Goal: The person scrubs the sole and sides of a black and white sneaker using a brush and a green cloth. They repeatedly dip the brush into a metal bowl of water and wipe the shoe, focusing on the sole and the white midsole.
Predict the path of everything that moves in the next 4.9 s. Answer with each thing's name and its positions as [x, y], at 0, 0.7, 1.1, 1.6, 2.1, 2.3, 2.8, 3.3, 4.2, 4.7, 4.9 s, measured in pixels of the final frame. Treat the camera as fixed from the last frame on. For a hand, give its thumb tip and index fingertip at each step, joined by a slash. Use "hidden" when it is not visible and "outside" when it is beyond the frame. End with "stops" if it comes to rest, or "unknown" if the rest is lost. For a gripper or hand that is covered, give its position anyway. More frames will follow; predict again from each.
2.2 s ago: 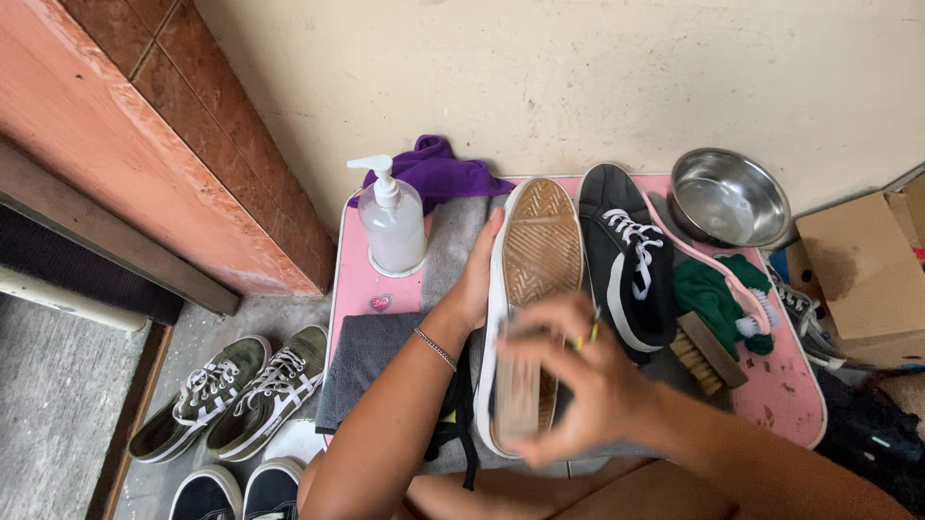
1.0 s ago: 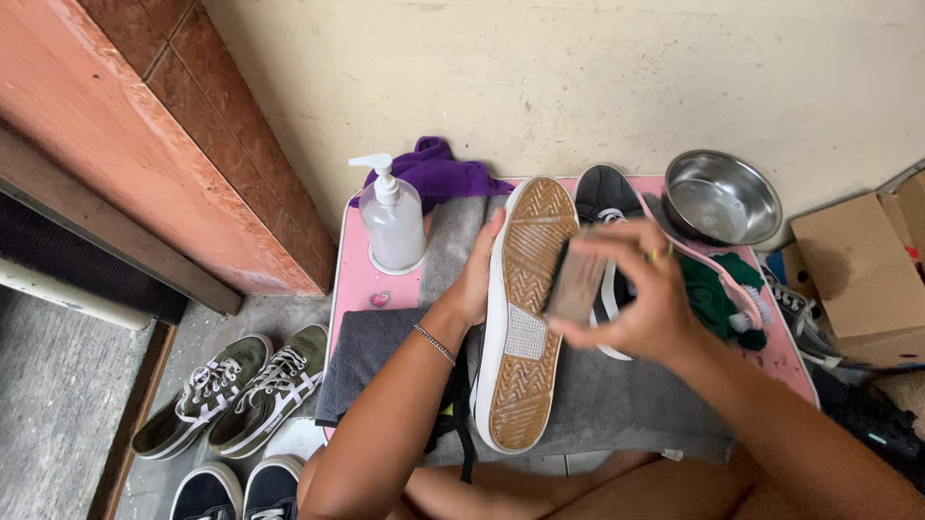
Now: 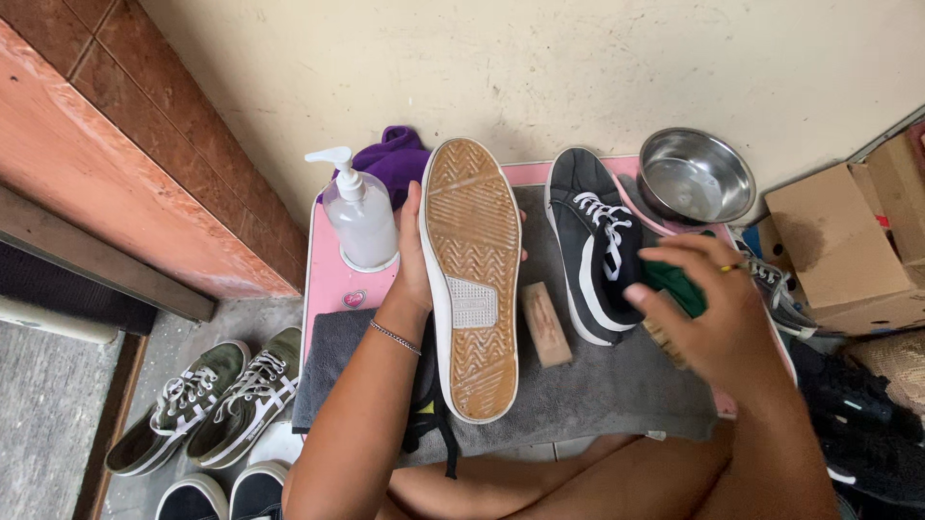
black and white sneaker: [471, 282] [479, 285] [480, 285] [480, 306] [476, 305] [473, 274] [478, 281] [480, 294] [480, 300] [486, 281] [482, 283]
green cloth: [673, 285] [673, 285] [741, 235] [454, 231] [448, 252] [469, 343] [526, 261] [432, 245] [477, 261] [519, 400] [520, 225]
pink long-handled brush: [653, 225] [666, 236] [629, 252] stops
left hand: [412, 184]/[499, 186] [417, 186]/[506, 192] [419, 182]/[505, 180] [433, 180]/[481, 168] [426, 173]/[487, 174] [414, 183]/[478, 186] [421, 186]/[483, 182] [431, 191]/[475, 190] [436, 180]/[490, 179] [430, 183]/[496, 188] [428, 184]/[500, 188]
right hand: [636, 292]/[643, 255] [692, 265]/[702, 264] [878, 202]/[842, 198] [432, 161]/[455, 142] [452, 250]/[443, 240] [458, 407]/[454, 382] [574, 160]/[561, 154] [434, 226]/[418, 202] [435, 185]/[438, 175] [520, 354]/[504, 337] [511, 141]/[508, 131]

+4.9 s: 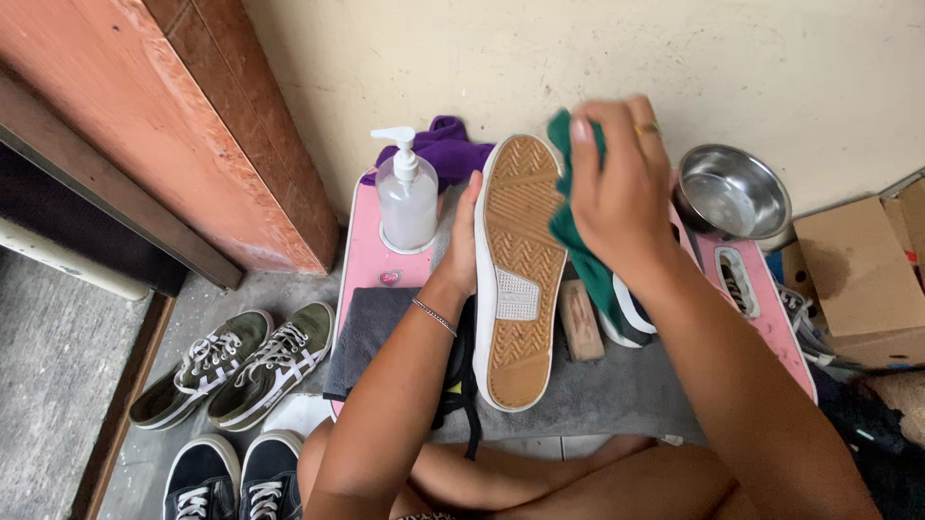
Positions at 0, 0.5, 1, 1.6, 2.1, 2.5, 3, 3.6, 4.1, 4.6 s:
black and white sneaker: [520, 274] [514, 269] [518, 271] [509, 287] [505, 289] [498, 294] [496, 307] [528, 351] [525, 349] [523, 345]
wooden brush with black bristles: [580, 321] [580, 321] [580, 321] [580, 321] [580, 321] [580, 321] [588, 324] [786, 261] [799, 140] [763, 178]
green cloth: [577, 217] [560, 374] [842, 278] [760, 127] [544, 165] stops
left hand: [479, 174]/[547, 185] [465, 170]/[547, 187] [480, 178]/[546, 195] [497, 179]/[544, 236] [512, 181]/[504, 173] [500, 183]/[519, 197] [524, 196]/[516, 184] [569, 244]/[560, 222] [567, 246]/[568, 222] [552, 220]/[562, 223]
right hand: [577, 135]/[573, 126] [500, 415]/[513, 417] [918, 216]/[852, 216] [867, 35]/[867, 12] [587, 212]/[583, 192] [555, 412]/[549, 349] [561, 403]/[554, 350] [770, 319]/[803, 261] [759, 157]/[813, 138] [718, 194]/[759, 186]

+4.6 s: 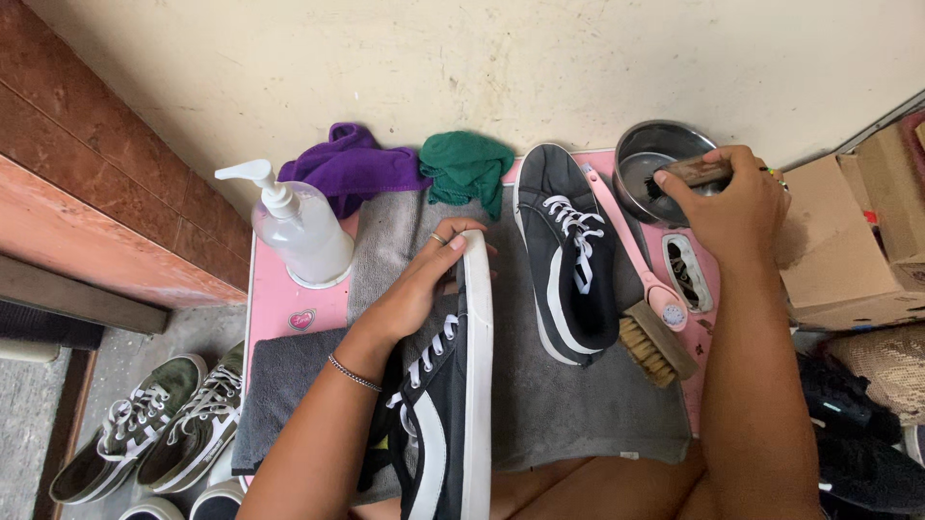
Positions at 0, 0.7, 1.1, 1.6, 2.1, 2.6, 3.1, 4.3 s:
wooden brush with black bristles: [694, 173] [681, 177] [683, 178] [721, 144] [737, 139] [773, 125] [761, 129] [728, 159]
right hand: [660, 177]/[703, 164] [647, 180]/[684, 171] [649, 180]/[685, 168] [725, 137]/[752, 139] [780, 125]/[763, 149] [818, 134]/[803, 136] [780, 142]/[801, 134] [704, 161]/[759, 152]

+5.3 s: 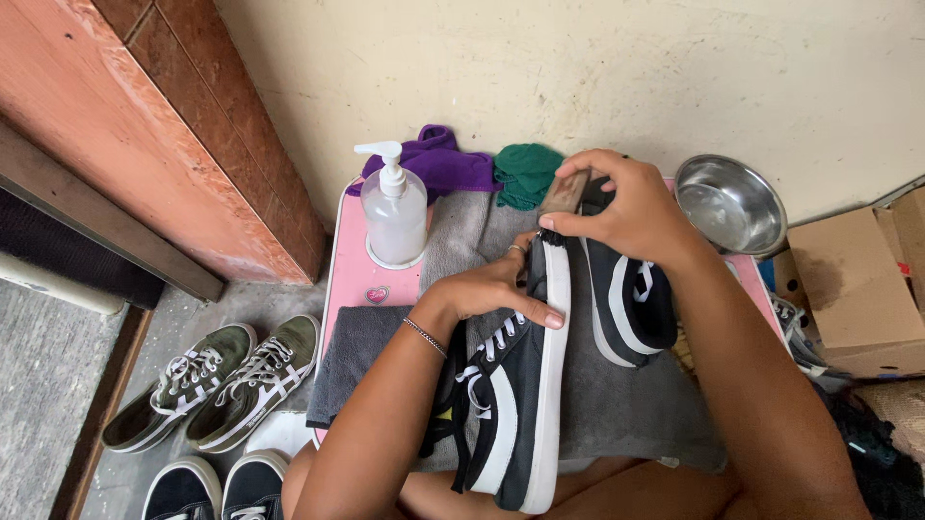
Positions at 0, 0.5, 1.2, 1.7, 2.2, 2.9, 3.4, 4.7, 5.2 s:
black and white sneaker: [520, 378] [523, 378] [521, 376] [520, 375] [520, 374] [518, 375] [508, 377] [515, 370] [519, 356]
wooden brush with black bristles: [564, 199] [553, 203] [556, 208] [556, 211] [572, 222] [573, 222] [564, 308] [557, 302] [555, 371]
left hand: [556, 320]/[545, 235] [553, 320]/[540, 242] [552, 320]/[538, 240] [552, 319]/[537, 239] [553, 318]/[540, 240] [553, 320]/[556, 222] [547, 239]/[555, 226] [541, 232]/[551, 225] [546, 229]/[559, 221]
right hand: [552, 234]/[556, 184] [540, 225]/[541, 185] [544, 197]/[538, 189] [562, 225]/[553, 186] [565, 264]/[570, 195] [556, 281]/[565, 208] [553, 373]/[553, 292] [542, 372]/[539, 303] [556, 415]/[544, 356]

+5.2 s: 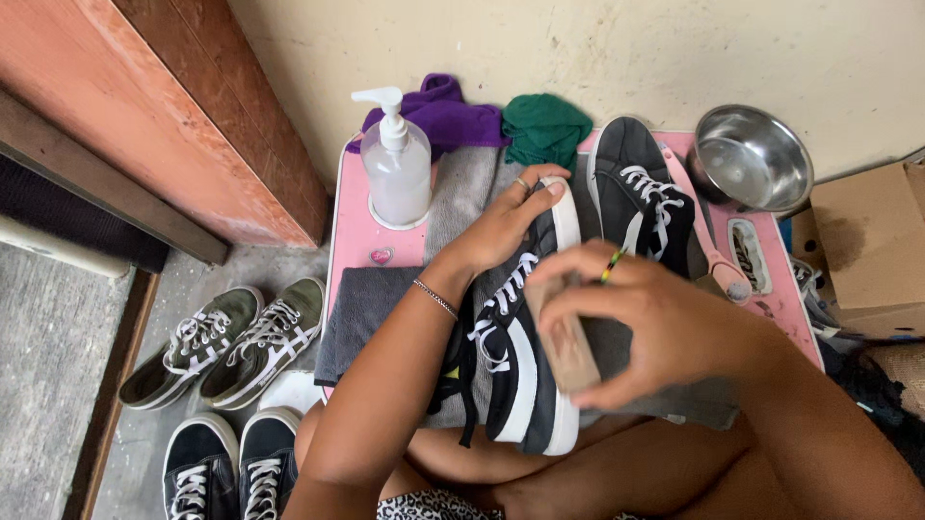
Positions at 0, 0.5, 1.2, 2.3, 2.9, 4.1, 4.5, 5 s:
black and white sneaker: [526, 321] [523, 324] [521, 323] [508, 320] [522, 292] [525, 304] [527, 304] [534, 304]
wooden brush with black bristles: [564, 335] [584, 237] [572, 400] [565, 308] [558, 283] [573, 301] [581, 425] [579, 207]
left hand: [556, 189]/[570, 182] [553, 189]/[565, 183] [552, 188]/[564, 184] [556, 194]/[555, 181] [530, 167]/[521, 151] [543, 177]/[542, 157] [547, 178]/[545, 160] [546, 171]/[545, 155]
right hand: [563, 378]/[552, 319] [562, 318]/[578, 245] [571, 443]/[566, 382] [549, 373]/[563, 304] [552, 353]/[553, 281] [557, 356]/[565, 300] [590, 491]/[564, 407] [555, 269]/[580, 189]

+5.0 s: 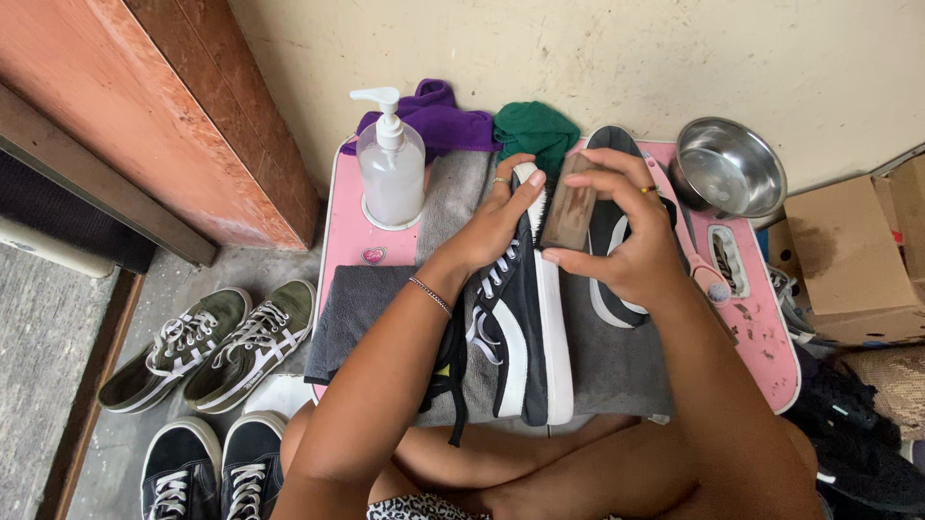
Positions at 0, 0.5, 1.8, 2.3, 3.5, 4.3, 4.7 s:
wooden brush with black bristles: [568, 204] [567, 392] [566, 400] [560, 206] [576, 441] [577, 251] [577, 251]
left hand: [537, 170]/[535, 157] [511, 166]/[539, 162] [538, 190]/[532, 165] [486, 147]/[548, 149] [546, 197]/[526, 172] [553, 227]/[537, 170] [554, 229]/[536, 172]
right hand: [544, 263]/[569, 186] [560, 438]/[546, 372] [557, 458]/[550, 387] [544, 261]/[547, 185] [571, 491]/[565, 448] [585, 245]/[565, 193] [529, 151]/[531, 110]

